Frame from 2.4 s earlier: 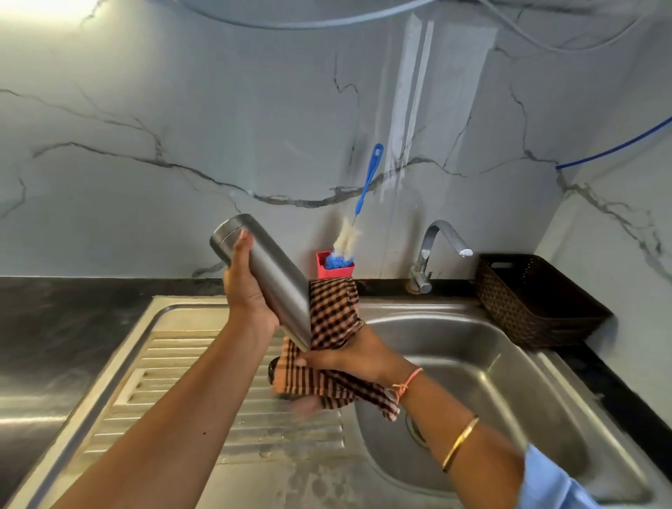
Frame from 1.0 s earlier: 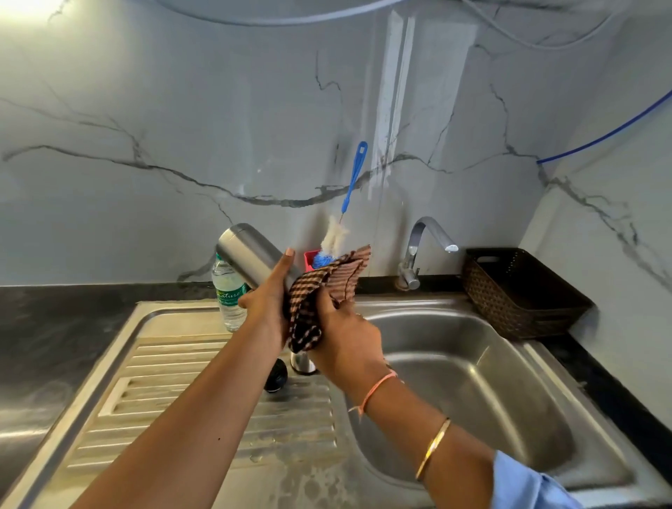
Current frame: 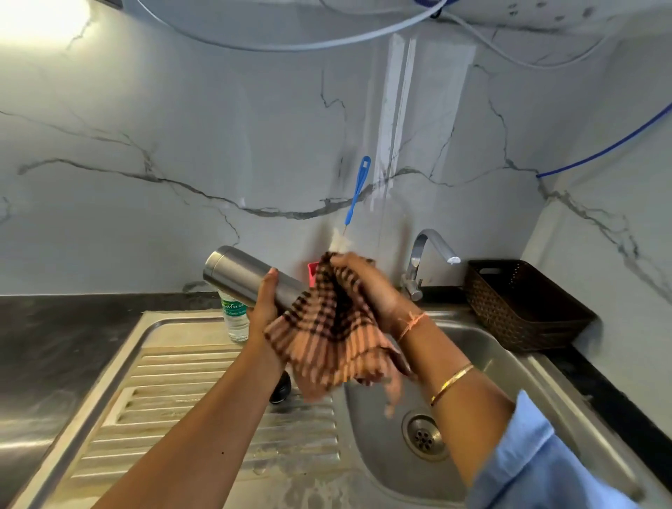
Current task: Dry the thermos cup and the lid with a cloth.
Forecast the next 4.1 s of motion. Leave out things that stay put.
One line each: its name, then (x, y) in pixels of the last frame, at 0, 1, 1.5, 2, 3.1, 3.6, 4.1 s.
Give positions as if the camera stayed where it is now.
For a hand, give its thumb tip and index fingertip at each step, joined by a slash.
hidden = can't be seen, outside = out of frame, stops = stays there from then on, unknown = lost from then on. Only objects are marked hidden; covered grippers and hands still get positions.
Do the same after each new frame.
stainless steel thermos flask: (265, 287) (245, 292) (272, 278) (279, 271) (287, 257) (295, 261) (292, 281)
pink and black checkered cloth: (336, 331) (294, 327) (333, 319) (337, 318) (328, 313) (360, 321) (333, 311)
left hand: (286, 266)/(282, 292) (265, 269)/(244, 295) (284, 259)/(277, 270) (296, 261)/(306, 268) (302, 255)/(313, 266) (320, 265)/(321, 264) (296, 253)/(322, 265)
right hand: (330, 259)/(319, 270) (297, 359)/(306, 288) (328, 353)/(320, 330) (311, 354)/(308, 320) (307, 334)/(322, 310) (319, 346)/(314, 332) (335, 308)/(336, 305)

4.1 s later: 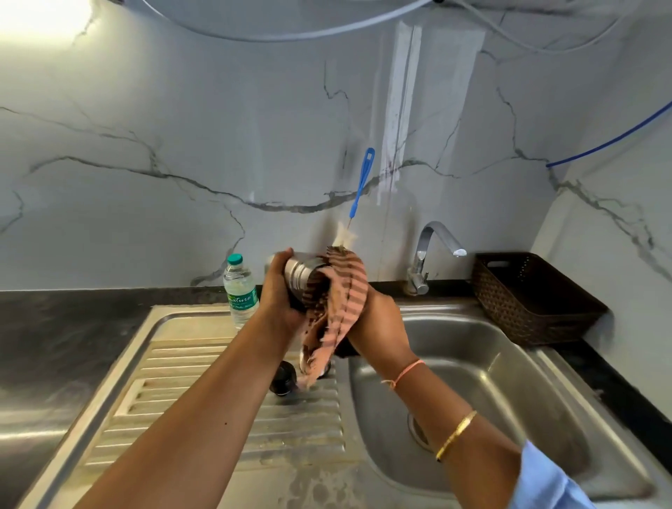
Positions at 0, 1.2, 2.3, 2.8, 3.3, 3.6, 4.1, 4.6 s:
stainless steel thermos flask: (295, 275) (287, 265) (318, 288) (321, 280) (329, 291) (321, 304) (332, 296) (298, 269)
pink and black checkered cloth: (336, 304) (353, 254) (330, 215) (361, 242) (349, 227) (395, 291) (368, 373) (324, 291)
left hand: (299, 246)/(324, 259) (313, 233)/(329, 250) (338, 287)/(328, 269) (340, 308)/(310, 249) (343, 320)/(317, 257) (317, 332)/(321, 271) (309, 302)/(280, 250) (282, 257)/(320, 270)
right hand: (338, 301)/(339, 298) (343, 260)/(356, 242) (317, 255)/(309, 229) (334, 232)/(359, 222) (350, 248)/(346, 224) (347, 264)/(353, 259) (357, 331)/(340, 301) (315, 314)/(305, 275)

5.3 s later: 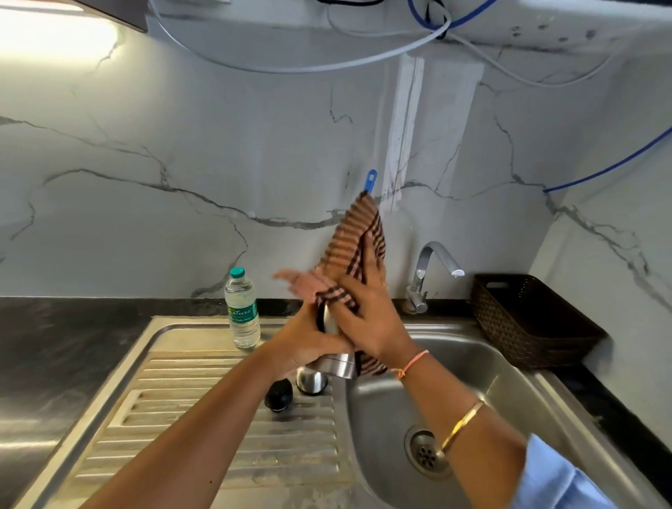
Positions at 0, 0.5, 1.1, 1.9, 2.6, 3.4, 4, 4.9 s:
stainless steel thermos flask: (337, 315) (340, 330) (340, 318) (345, 325) (292, 379) (182, 384) (170, 391) (173, 377)
pink and black checkered cloth: (350, 257) (364, 267) (359, 245) (380, 259) (375, 309) (362, 370) (373, 386) (362, 392)
left hand: (361, 348)/(352, 291) (362, 347)/(344, 293) (365, 358)/(338, 280) (349, 382)/(335, 295) (300, 429)/(277, 357) (202, 397)/(200, 343) (195, 388)/(189, 365) (198, 371)/(178, 352)
right hand: (325, 298)/(319, 261) (318, 299)/(322, 273) (325, 274)/(337, 236) (364, 242)/(368, 227) (381, 272)/(383, 276) (360, 326)/(377, 321) (335, 335)/(362, 349) (329, 337)/(354, 360)

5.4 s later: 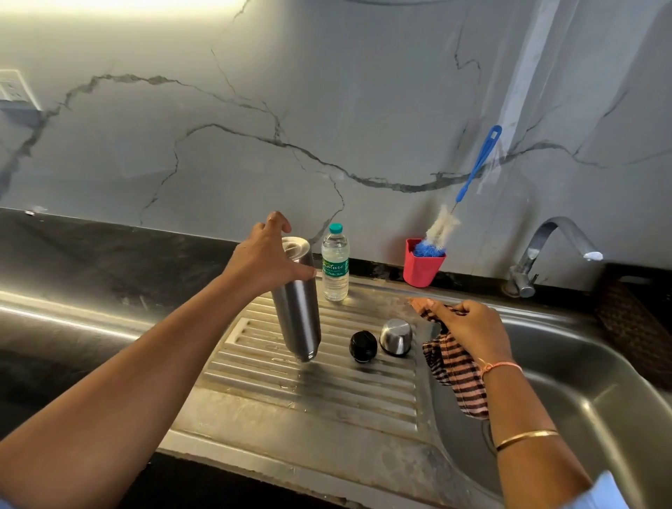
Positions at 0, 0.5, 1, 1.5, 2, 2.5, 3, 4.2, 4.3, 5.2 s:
stainless steel thermos flask: (297, 304) (297, 308) (298, 306) (299, 305) (300, 304) (311, 289) stops
pink and black checkered cloth: (454, 360) (460, 355) (459, 355) (458, 355) (458, 355) (452, 363) (463, 376) (389, 302) (398, 343) (405, 300)
left hand: (317, 270)/(290, 225) (318, 279)/(297, 246) (321, 285)/(301, 243) (319, 279)/(302, 241) (319, 279)/(303, 237) (348, 282)/(340, 258) (385, 357)/(364, 318) (396, 280)/(428, 295) (396, 271)/(429, 295) (413, 289)/(434, 308)
right hand: (429, 300)/(445, 322) (439, 296)/(456, 312) (437, 295)/(453, 313) (434, 296)/(450, 315) (435, 293)/(451, 312) (424, 337)/(445, 318) (462, 327)/(466, 322) (383, 294)/(387, 274) (397, 284)/(392, 278) (406, 291)/(408, 271)

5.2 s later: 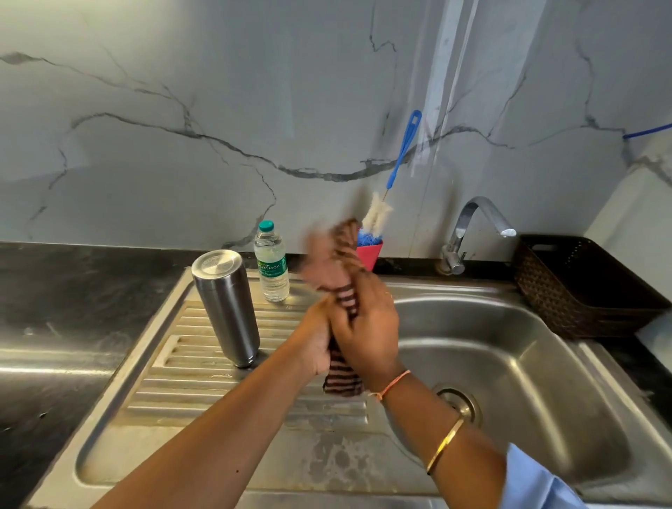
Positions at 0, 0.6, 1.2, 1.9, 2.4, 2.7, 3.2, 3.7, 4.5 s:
pink and black checkered cloth: (338, 299) (341, 313) (338, 360) (331, 299) (345, 340) (348, 334) (368, 335) (329, 287) (330, 318)
black thermos stopper lid: hidden (331, 334) (346, 281) (326, 312) (336, 283) (332, 288) (334, 292) (314, 301) (311, 297)
left hand: (347, 285)/(369, 302) (325, 273)/(351, 287) (327, 259)/(336, 262) (328, 253)/(354, 263) (333, 273)/(344, 272) (335, 282)/(343, 278) (331, 278)/(331, 283) (323, 272)/(338, 270) (324, 260)/(340, 266)
right hand: (338, 290)/(340, 267) (336, 315)/(337, 277) (364, 266)/(352, 277) (325, 299)/(338, 264) (354, 264)/(354, 268) (343, 279)/(347, 274) (381, 266)/(372, 283) (315, 304)/(311, 291) (316, 296)/(336, 264)

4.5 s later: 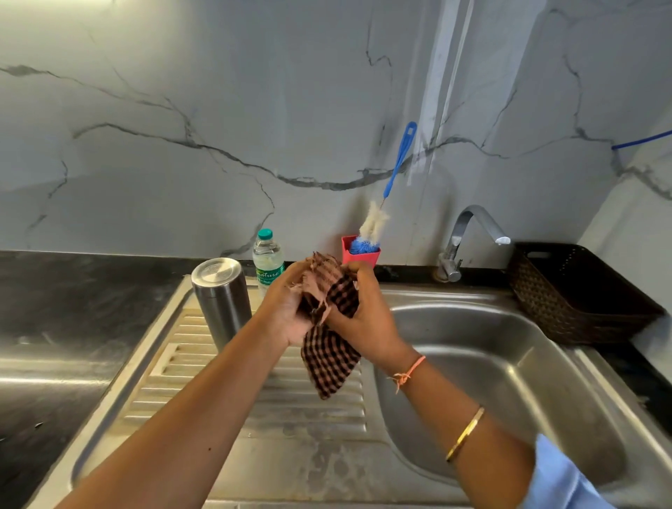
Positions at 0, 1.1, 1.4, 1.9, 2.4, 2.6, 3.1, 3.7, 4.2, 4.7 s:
pink and black checkered cloth: (329, 325) (329, 335) (335, 302) (348, 354) (355, 367) (379, 366) (415, 370) (411, 367) (437, 353) (400, 279)
black thermos stopper lid: (310, 304) hidden hidden (335, 291) (320, 298) (301, 349) (296, 351) stops
small steel thermos cup: (336, 341) (336, 341) (336, 341) (336, 341) (336, 341) (336, 341) (336, 341) (348, 325) (381, 311) hidden
left hand: (322, 268)/(339, 274) (338, 250)/(351, 246) (330, 265)/(338, 275) (357, 285)/(345, 275) (336, 294)/(314, 287) (317, 354)/(292, 338) (302, 359)/(295, 329) (340, 346)/(337, 316) (374, 328)/(357, 319) (406, 294)/(428, 292)
right hand: (314, 304)/(334, 272) (352, 262)/(348, 253) (339, 277)/(340, 265) (367, 285)/(349, 293) (365, 283)/(361, 303) (387, 299)/(390, 324) (432, 308)/(430, 330) (420, 302)/(414, 325) (453, 314)/(455, 314) (405, 298)/(407, 276)

